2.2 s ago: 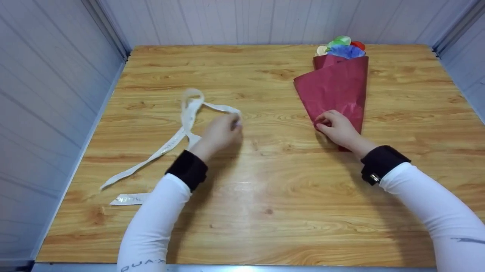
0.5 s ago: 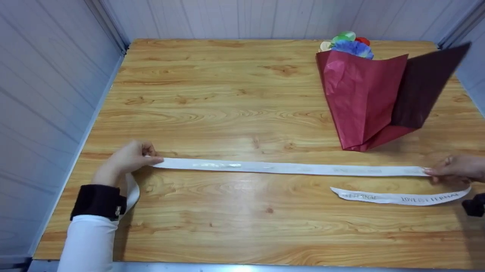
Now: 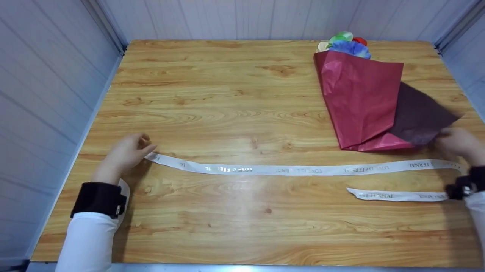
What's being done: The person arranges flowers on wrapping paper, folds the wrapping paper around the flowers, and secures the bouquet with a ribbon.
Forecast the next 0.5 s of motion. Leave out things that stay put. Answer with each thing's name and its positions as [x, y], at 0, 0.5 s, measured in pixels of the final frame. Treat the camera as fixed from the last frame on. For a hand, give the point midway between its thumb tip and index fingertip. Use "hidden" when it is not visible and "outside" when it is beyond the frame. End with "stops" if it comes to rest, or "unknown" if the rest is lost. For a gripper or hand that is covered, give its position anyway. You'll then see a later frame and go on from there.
left hand: [153, 144] [184, 137]

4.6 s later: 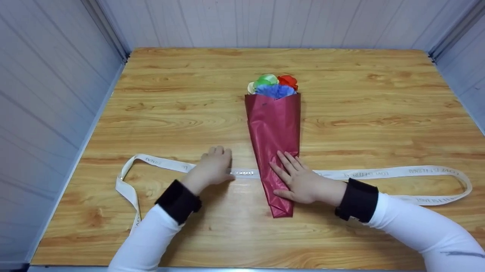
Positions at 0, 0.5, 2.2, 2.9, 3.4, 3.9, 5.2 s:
white printed ribbon: [280, 175] [281, 174] [298, 176] [290, 154] [287, 154] [282, 150] [277, 152]
left hand: [232, 167] [202, 180] [282, 119] [289, 123] [296, 123] [293, 121] unknown

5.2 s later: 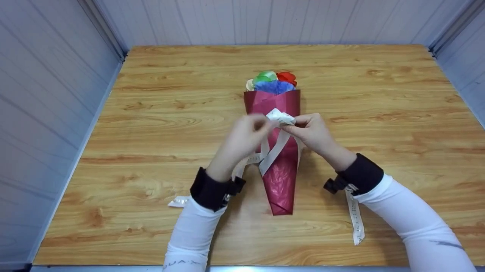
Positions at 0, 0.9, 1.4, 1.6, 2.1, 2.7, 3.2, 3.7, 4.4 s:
flower bouquet wrapped in red paper: [276, 136] [276, 136] [276, 136] [276, 136] [276, 136] [287, 130] stops
white printed ribbon: [277, 149] [289, 138] [291, 141] [291, 141] [281, 129] [299, 129] [300, 132] stops
right hand: [279, 125] [281, 119] [278, 124] [279, 124] [290, 127] [320, 118] [329, 117] [318, 137] [344, 117]

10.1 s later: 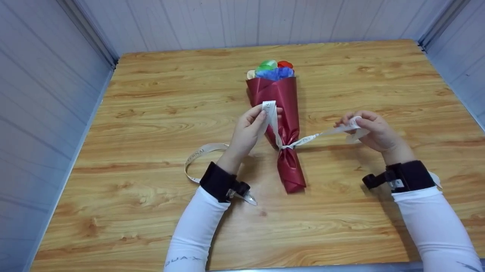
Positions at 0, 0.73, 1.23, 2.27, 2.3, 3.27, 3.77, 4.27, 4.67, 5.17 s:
left hand: [269, 106] [275, 111] [274, 111] [274, 114] [274, 114] [274, 113] [274, 113] [273, 112] [268, 116] [253, 120]
right hand: [352, 123] [274, 108] [278, 96] unknown

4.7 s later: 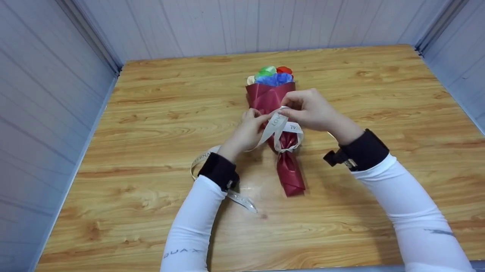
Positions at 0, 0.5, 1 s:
left hand: [267, 120] [252, 124] [239, 117]

